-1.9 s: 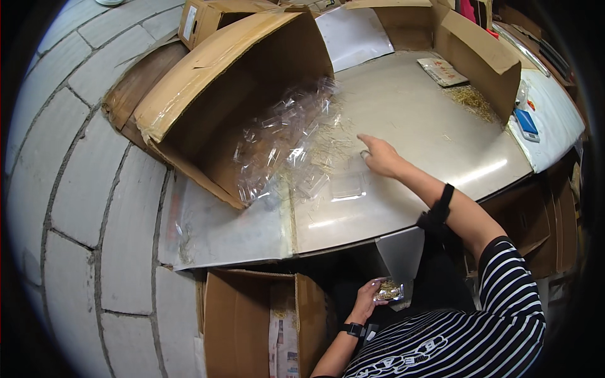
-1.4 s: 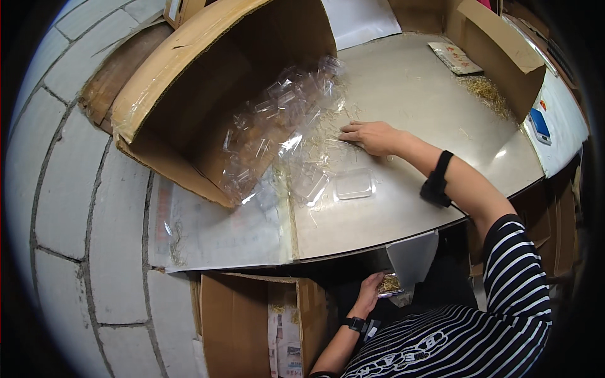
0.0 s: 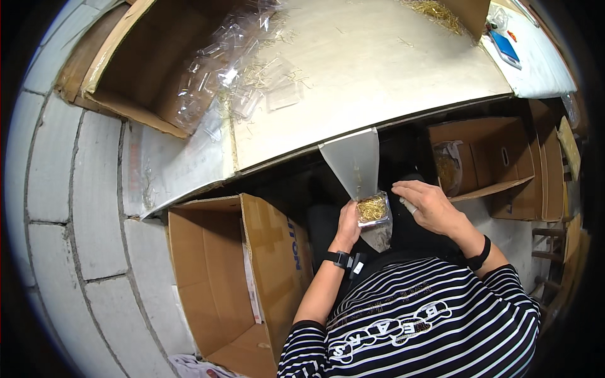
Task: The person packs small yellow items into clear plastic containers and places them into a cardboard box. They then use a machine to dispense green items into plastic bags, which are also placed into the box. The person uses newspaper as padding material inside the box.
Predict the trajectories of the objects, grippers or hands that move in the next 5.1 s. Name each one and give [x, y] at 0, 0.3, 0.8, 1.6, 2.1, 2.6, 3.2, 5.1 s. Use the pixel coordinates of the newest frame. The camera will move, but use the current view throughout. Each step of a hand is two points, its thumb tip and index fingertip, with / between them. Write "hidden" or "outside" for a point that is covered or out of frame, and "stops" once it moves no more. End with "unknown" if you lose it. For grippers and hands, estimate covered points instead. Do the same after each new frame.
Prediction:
clear plastic container of gold clips: [372, 210] [365, 216] [355, 209] [358, 203] [361, 205] [362, 205] [351, 202] [264, 258]
left hand: [357, 198]/[368, 196] [355, 205]/[367, 205] [347, 200]/[359, 196] [343, 199]/[352, 195] [346, 202]/[354, 196] [348, 205]/[355, 196] [314, 203]/[340, 195] [270, 266]/[270, 268]
right hand: [409, 202]/[398, 188] [410, 206]/[402, 192] [389, 226]/[375, 207] [393, 200]/[386, 182] [376, 196]/[372, 189] [378, 195]/[372, 193] [364, 188]/[355, 188] [387, 224]/[384, 212]

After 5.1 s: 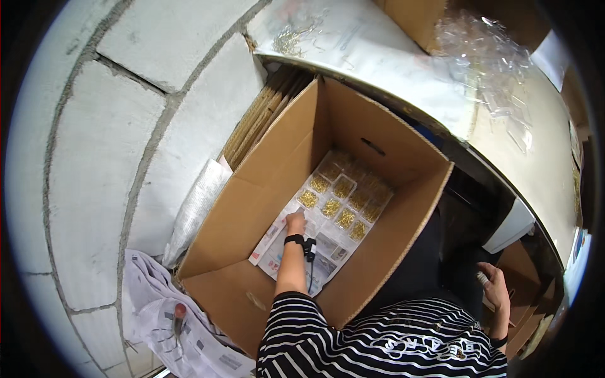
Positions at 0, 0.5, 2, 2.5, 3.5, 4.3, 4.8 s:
left hand: [306, 210]/[305, 212] [382, 156]/[386, 159] unknown
right hand: [479, 278]/[479, 267] [470, 284]/[470, 280] outside outside outside outside outside

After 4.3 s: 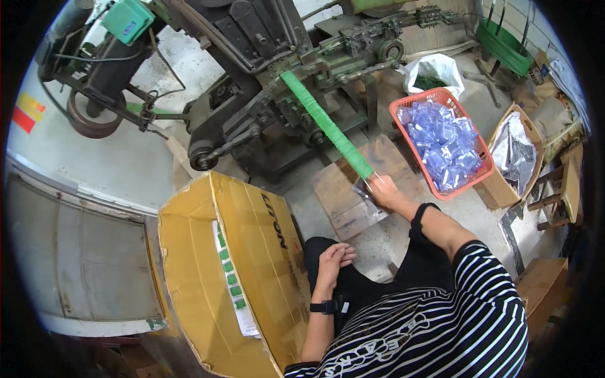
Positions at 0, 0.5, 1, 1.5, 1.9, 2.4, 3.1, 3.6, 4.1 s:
clear plastic container for green clips: [367, 190] [377, 211] [373, 192] [368, 188] [390, 211] [244, 241] [279, 331] [269, 321] hidden
left hand: [342, 248]/[348, 245] [355, 204]/[369, 198] [354, 183]/[372, 177] [349, 169]/[368, 168] [381, 193]/[390, 193] [223, 224]/[239, 228] [258, 320]/[259, 318] [257, 326]/[258, 326] [209, 205]/[215, 195]
right hand: [370, 189]/[369, 185] [382, 207]/[383, 210] [371, 165]/[357, 157] [372, 170]/[364, 165] [399, 198]/[392, 190] [398, 188]/[395, 177] [391, 173]/[391, 166] [385, 174]/[382, 170] [392, 165]/[393, 163]

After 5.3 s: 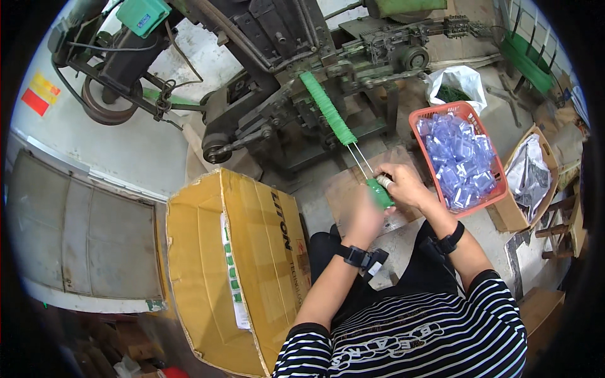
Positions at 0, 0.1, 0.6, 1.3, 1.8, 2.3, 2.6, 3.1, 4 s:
clear plastic container for green clips: [380, 195] [379, 196] [397, 231] [389, 248] [395, 244] [361, 247] [347, 253] [374, 252] [378, 259]
left hand: [361, 183]/[380, 182] [362, 178]/[381, 181] [387, 211]/[400, 212] [391, 233]/[398, 233] [393, 227]/[403, 228] [354, 232]/[366, 228] [342, 243]/[348, 234] [371, 240]/[376, 235] [376, 245]/[381, 239]
right hand: [383, 181]/[379, 175] [385, 181]/[380, 175] [408, 220]/[403, 212] [398, 224]/[396, 218] [409, 228]/[406, 220] [400, 200]/[399, 195] [386, 196]/[385, 193] [390, 243]/[385, 233] [390, 248]/[388, 238]

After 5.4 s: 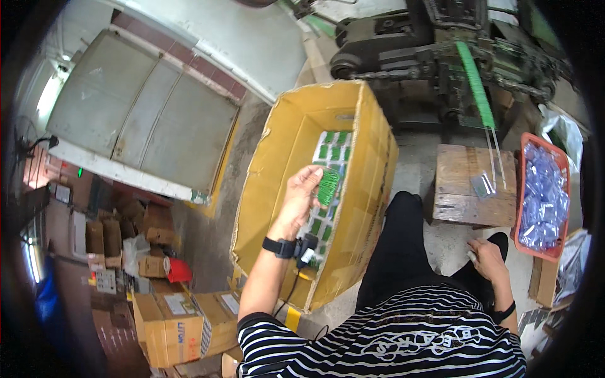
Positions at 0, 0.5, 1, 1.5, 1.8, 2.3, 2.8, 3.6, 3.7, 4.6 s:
clear plastic container for green clips: [327, 186] [294, 240] [299, 249] hidden hidden hidden hidden hidden hidden hidden
clear plastic container for green clips: [483, 185] [483, 185] [483, 185] [483, 185] [483, 185] [483, 185] [483, 187] [480, 190] [479, 191] [485, 208]
left hand: [321, 171]/[328, 170] [284, 232]/[287, 232] [288, 240]/[289, 241] [298, 242]/[303, 236] [303, 240]/[303, 237] [304, 235]/[303, 231] [280, 187]/[280, 183] [453, 207]/[455, 211] [464, 198]/[464, 205] [472, 188]/[485, 196]
right hand: [472, 254]/[472, 244] [480, 267]/[478, 257] [481, 271]/[481, 261] [480, 271]/[479, 261] [478, 271]/[477, 261] [476, 268]/[476, 261] [492, 195]/[496, 188] [480, 191]/[481, 193] [481, 191]/[482, 193] [503, 142]/[493, 113]

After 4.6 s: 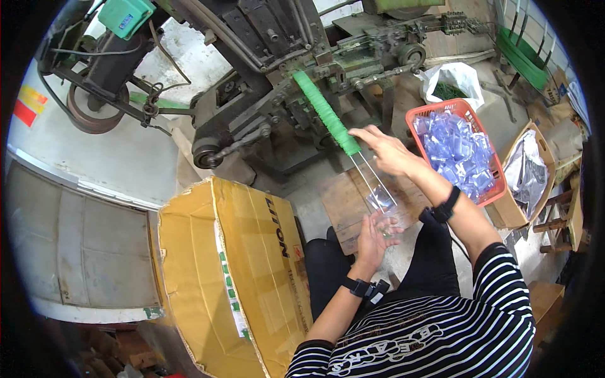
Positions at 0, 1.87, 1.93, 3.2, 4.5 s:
clear plastic container for green clips: [387, 227] [210, 296] [222, 301] [247, 311] [247, 315]
left hand: [365, 214]/[385, 209] [200, 292]/[206, 291] [213, 297]/[218, 297] [252, 317]/[247, 317] [248, 331]/[249, 331]
right hand: [377, 153]/[353, 132] [433, 253]/[429, 247] [433, 253]/[429, 247] [432, 258]/[427, 254] [431, 259]/[426, 255]

